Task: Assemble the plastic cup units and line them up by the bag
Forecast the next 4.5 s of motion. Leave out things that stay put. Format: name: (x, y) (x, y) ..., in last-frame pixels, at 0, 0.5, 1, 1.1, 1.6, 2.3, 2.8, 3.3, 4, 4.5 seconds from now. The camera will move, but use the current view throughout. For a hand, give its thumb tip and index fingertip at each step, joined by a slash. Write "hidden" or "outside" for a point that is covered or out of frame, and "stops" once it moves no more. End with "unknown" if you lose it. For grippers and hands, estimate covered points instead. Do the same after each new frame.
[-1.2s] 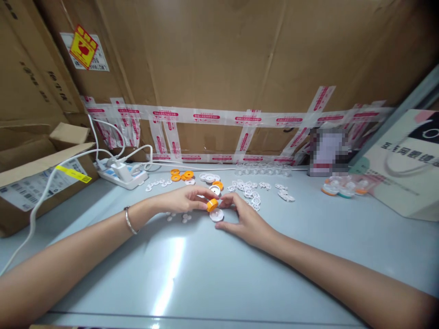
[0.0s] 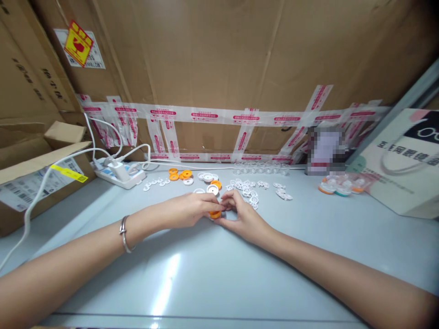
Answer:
white plastic stem holder: (280, 186) (280, 186) (280, 186) (280, 186) (280, 184) (264, 175) (221, 206) (207, 188) (213, 195) (219, 202)
small white plastic basket: hidden hidden hidden hidden hidden hidden hidden (250, 189) (233, 194) (223, 201)
left hand: (206, 211)/(224, 218) (212, 214)/(220, 217) (213, 217)/(220, 214) (213, 220)/(218, 215) (217, 221)/(222, 201) (212, 202)/(218, 193) (221, 217)/(231, 196) (209, 198)/(217, 176) (215, 205)/(218, 188) (217, 210)/(226, 196)
right hand: (216, 221)/(221, 202) (216, 221)/(222, 202) (216, 222)/(221, 203) (217, 223)/(219, 203) (279, 181)/(282, 182) (262, 171)/(262, 175) (224, 206)/(223, 210) (247, 186)/(252, 186) (232, 192)/(242, 194) (225, 201)/(220, 196)

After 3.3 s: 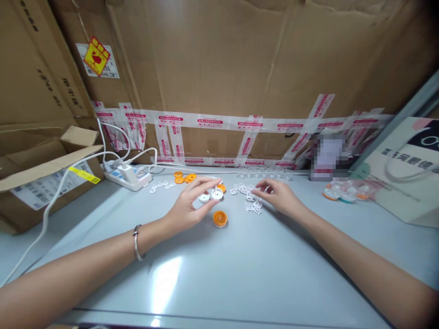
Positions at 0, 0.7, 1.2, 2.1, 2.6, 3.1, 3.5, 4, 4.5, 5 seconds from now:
white plastic stem holder: (217, 191) (222, 198) (228, 204) (228, 212) (229, 211) (229, 209) (222, 198) (221, 199) (226, 208) (226, 212)
small white plastic basket: (254, 193) (239, 197) (231, 204) (229, 212) (230, 212) (229, 209) (221, 197) (221, 198) hidden hidden
small white plastic basket: hidden hidden hidden hidden hidden hidden (251, 197) (251, 197) (233, 209) (228, 211)
left hand: (217, 201)/(224, 180) (222, 208)/(226, 192) (225, 213)/(233, 199) (229, 218)/(235, 203) (231, 220)/(233, 201) (233, 220)/(232, 201) (224, 210)/(223, 195) (223, 210)/(222, 196) (227, 217)/(228, 202) (226, 219)/(229, 210)
right hand: (252, 190)/(257, 190) (239, 195)/(247, 198) (232, 204)/(227, 200) (231, 207)/(228, 204) (231, 207)/(228, 203) (232, 207)/(226, 205) (248, 185)/(247, 189) (251, 191)/(251, 193) (238, 207)/(236, 207) (230, 208)/(229, 207)

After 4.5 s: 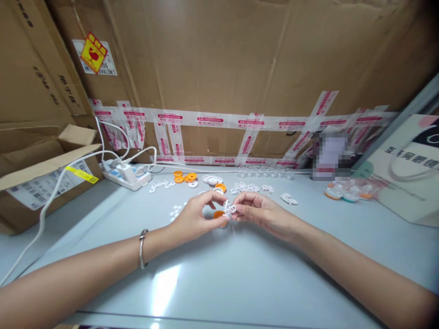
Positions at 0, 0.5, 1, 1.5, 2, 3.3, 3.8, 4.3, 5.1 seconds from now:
right hand: (238, 208)/(235, 208) (230, 209)/(229, 207) (232, 207)/(233, 199) (231, 208)/(232, 198) (228, 211)/(229, 200) (233, 206)/(230, 199) (229, 207)/(229, 201) (233, 204)/(229, 200) (233, 205)/(230, 200)

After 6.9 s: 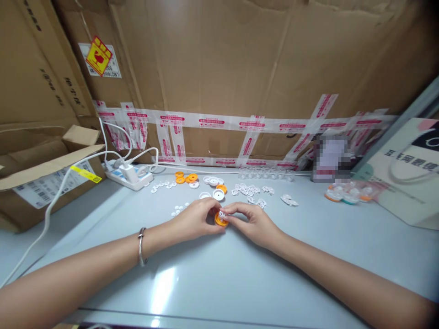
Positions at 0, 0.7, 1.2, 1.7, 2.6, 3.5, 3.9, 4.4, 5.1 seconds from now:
orange plastic cap: (222, 219) (223, 206) (226, 209) (228, 209) (228, 209) (229, 213) (231, 215) stops
white plastic stem holder: (223, 215) (224, 200) (227, 202) (230, 202) (230, 201) (232, 206) stops
clear plastic cup: (290, 175) (290, 175) (299, 170) (238, 193) (232, 198) (238, 202) (236, 202) (234, 206) (233, 204)
left hand: (226, 229)/(224, 216) (229, 215)/(226, 203) (231, 215)/(230, 203) (232, 216)/(229, 203) (231, 216)/(231, 203) (233, 219)/(232, 203) (234, 225)/(231, 196) (225, 225)/(235, 200) (225, 223)/(232, 200)
right hand: (225, 218)/(220, 217) (293, 165)/(293, 159) (291, 166)/(295, 163) (242, 190)/(243, 181) (233, 203)/(234, 197) (234, 207)/(233, 199) (238, 223)/(233, 191) (237, 226)/(229, 201) (237, 225)/(228, 197)

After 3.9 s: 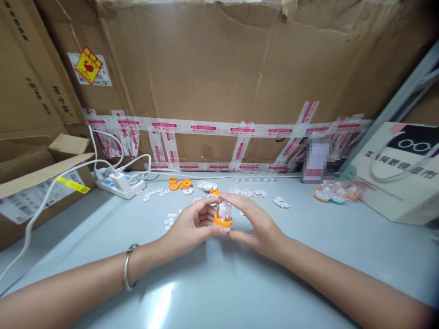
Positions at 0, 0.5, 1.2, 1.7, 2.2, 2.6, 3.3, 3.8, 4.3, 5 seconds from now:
orange plastic cap: (223, 221) (223, 225) (221, 222) (216, 225) (217, 225) (217, 224) (219, 230) (218, 230) (219, 230) (222, 231)
white plastic stem holder: (224, 211) (223, 216) (222, 213) (222, 219) (221, 220) (222, 218) (222, 224) hidden hidden (223, 224)
clear plastic cup: (224, 208) (223, 213) (223, 211) (224, 217) (221, 219) (220, 216) (219, 223) stops
left hand: (226, 231)/(223, 202) (218, 232)/(226, 206) (218, 229)/(224, 206) (226, 232)/(224, 222) (225, 233)/(224, 230) (225, 233)/(223, 227) (225, 237)/(224, 231) (223, 237)/(221, 236) (225, 240)/(221, 238) (227, 240)/(226, 231)
right hand: (230, 229)/(223, 197) (230, 231)/(220, 207) (229, 231)/(220, 202) (220, 225)/(218, 211) (224, 223)/(213, 219) (220, 224)/(217, 217) (223, 228)/(215, 225) (218, 225)/(219, 225) (216, 229)/(220, 223) (227, 223)/(224, 213)

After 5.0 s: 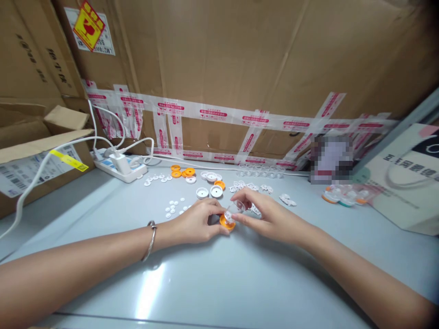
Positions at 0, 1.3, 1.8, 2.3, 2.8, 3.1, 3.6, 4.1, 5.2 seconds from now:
orange plastic cap: (227, 223) (223, 219) (228, 200) (227, 219) (229, 218) (231, 215) (232, 215) (231, 207) (259, 181)
white round base: hidden hidden (231, 205) (230, 223) (232, 224) (234, 220) (236, 219) hidden hidden
white plastic stem holder: (228, 216) (231, 214) (223, 190) (221, 212) (223, 210) (225, 208) (227, 210) (227, 197) (268, 181)
clear plastic cup: (229, 215) (231, 213) (221, 188) (219, 211) (224, 212) (223, 207) (225, 208) (225, 194) (270, 181)
left hand: (233, 233)/(231, 224) (230, 228)/(230, 224) (228, 205)/(231, 200) (224, 217)/(221, 206) (225, 200)/(221, 207) (222, 204)/(225, 201) (223, 211)/(228, 210) (237, 213)/(234, 205) (229, 213)/(233, 192)
right hand: (236, 216)/(232, 205) (227, 221)/(235, 221) (238, 196)/(232, 199) (228, 209)/(223, 217) (231, 209)/(225, 218) (234, 205)/(228, 213) (233, 204)/(230, 216) (236, 201)/(231, 202) (270, 173)/(263, 172)

